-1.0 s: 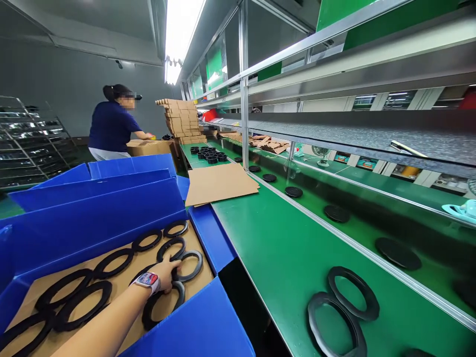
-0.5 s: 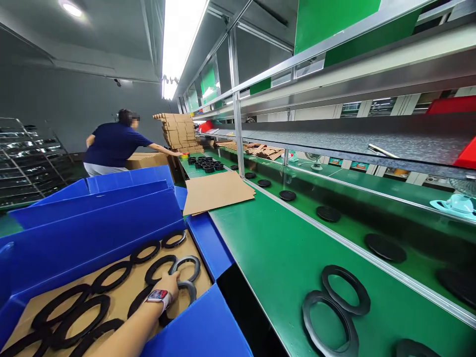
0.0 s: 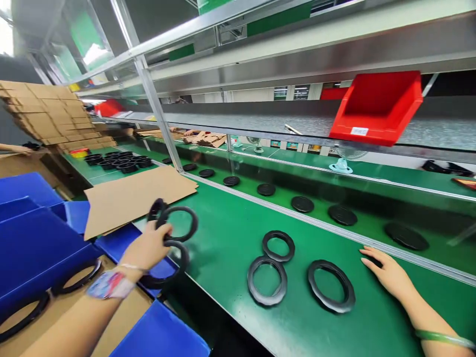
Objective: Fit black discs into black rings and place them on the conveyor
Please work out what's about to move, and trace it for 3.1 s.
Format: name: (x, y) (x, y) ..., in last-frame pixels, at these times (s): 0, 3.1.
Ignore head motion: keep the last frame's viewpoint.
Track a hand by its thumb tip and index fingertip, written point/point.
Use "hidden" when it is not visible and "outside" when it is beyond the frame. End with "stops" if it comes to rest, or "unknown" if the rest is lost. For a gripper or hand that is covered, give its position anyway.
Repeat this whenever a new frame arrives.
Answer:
bunch of black rings: (74, 278) (46, 294)
left hand: (164, 246)/(170, 237) (56, 294)/(61, 285)
right hand: (364, 257)/(360, 252) (258, 265)/(250, 241)

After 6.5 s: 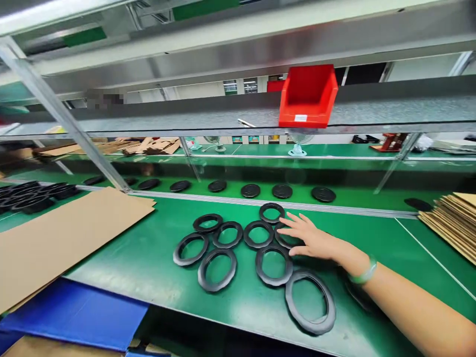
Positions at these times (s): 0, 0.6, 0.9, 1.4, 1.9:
black plastic ring: (310, 299) (310, 299) (310, 299) (310, 299) (276, 314)
black plastic ring: (362, 292) (362, 292) (369, 293) (309, 275) (294, 262)
right hand: (289, 254)/(278, 230) (340, 250)/(324, 225) (372, 319)/(351, 266) (303, 305)/(290, 260) (268, 234)/(266, 215)

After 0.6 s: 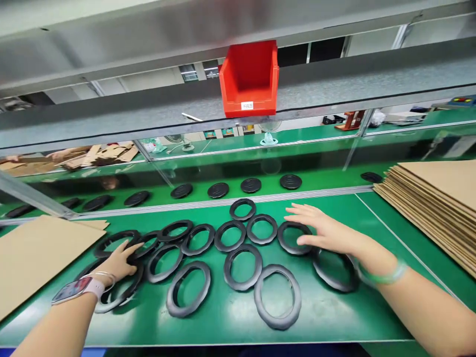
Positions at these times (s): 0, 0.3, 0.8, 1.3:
black plastic ring: (277, 296) (277, 296) (277, 296) (246, 320)
black plastic ring: (335, 269) (336, 270) (280, 269) (262, 261)
right hand: (299, 244)/(286, 219) (333, 301)/(314, 253) (270, 305)/(257, 260) (234, 238)/(232, 217)

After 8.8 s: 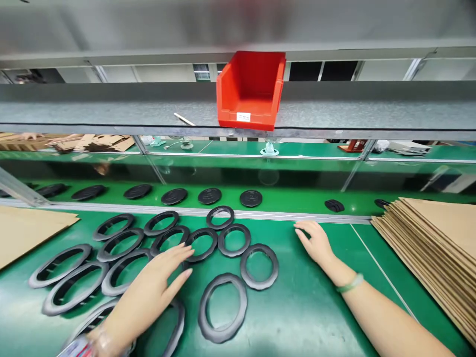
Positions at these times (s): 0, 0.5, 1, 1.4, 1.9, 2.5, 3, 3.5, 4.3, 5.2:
black plastic ring: (220, 217) (226, 210) (309, 289) (290, 275) (292, 283) (288, 288) (288, 286) (289, 289) (290, 293) (288, 283)
black plastic disc: (335, 205) (335, 203) (329, 201) (324, 238) (308, 278) (310, 262) (319, 256) (299, 284) (297, 290) (295, 282)
left hand: (192, 273)/(196, 252) (240, 213)/(233, 217) (303, 302)/(297, 298) (297, 303)/(286, 285) (303, 311)/(290, 280) (297, 302)/(289, 274) (295, 307)/(287, 274) (298, 313)/(285, 280) (295, 314)/(285, 286) (297, 306)/(283, 279)
right hand: (298, 230)/(296, 227) (341, 209)/(337, 204) (326, 199)/(325, 200) (323, 236)/(320, 234) (304, 280)/(301, 274) (306, 264)/(307, 264) (316, 257)/(319, 260) (299, 291)/(303, 296) (300, 295)/(301, 298) (305, 277)/(301, 255)

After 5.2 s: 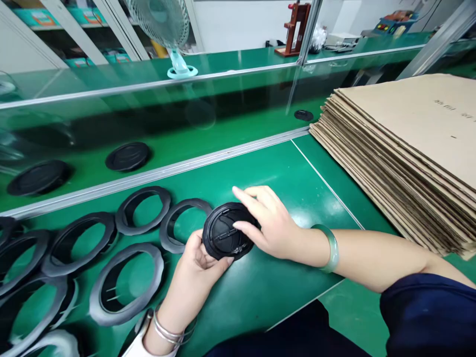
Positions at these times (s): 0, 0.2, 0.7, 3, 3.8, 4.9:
black plastic ring: (229, 231) (231, 233) (233, 237) (173, 140) stops
black plastic disc: (230, 231) (231, 233) (233, 237) (173, 140) stops
black plastic ring: (186, 226) (186, 226) (186, 226) hidden (219, 223) (221, 230)
black plastic disc: (303, 115) (303, 115) (303, 115) (266, 122) (226, 214) (220, 242)
right hand: (236, 224)/(229, 199) (236, 214)/(233, 208) (230, 222)/(240, 216) (266, 115)/(268, 118) (225, 224)/(225, 202) (229, 231)/(217, 231)

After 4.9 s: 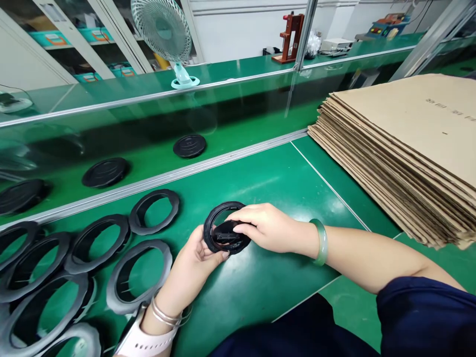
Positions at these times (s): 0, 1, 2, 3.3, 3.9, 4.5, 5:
left hand: (232, 249)/(221, 230) (232, 250)/(223, 229) (233, 252)/(221, 231) (230, 251)/(217, 224) (234, 249)/(219, 228) (232, 246)/(216, 225) (231, 247)/(213, 224)
right hand: (236, 228)/(224, 228) (233, 220)/(228, 217) (233, 224)/(231, 219) (230, 235)/(226, 221) (231, 229)/(220, 221) (233, 214)/(228, 199) (229, 214)/(237, 210)

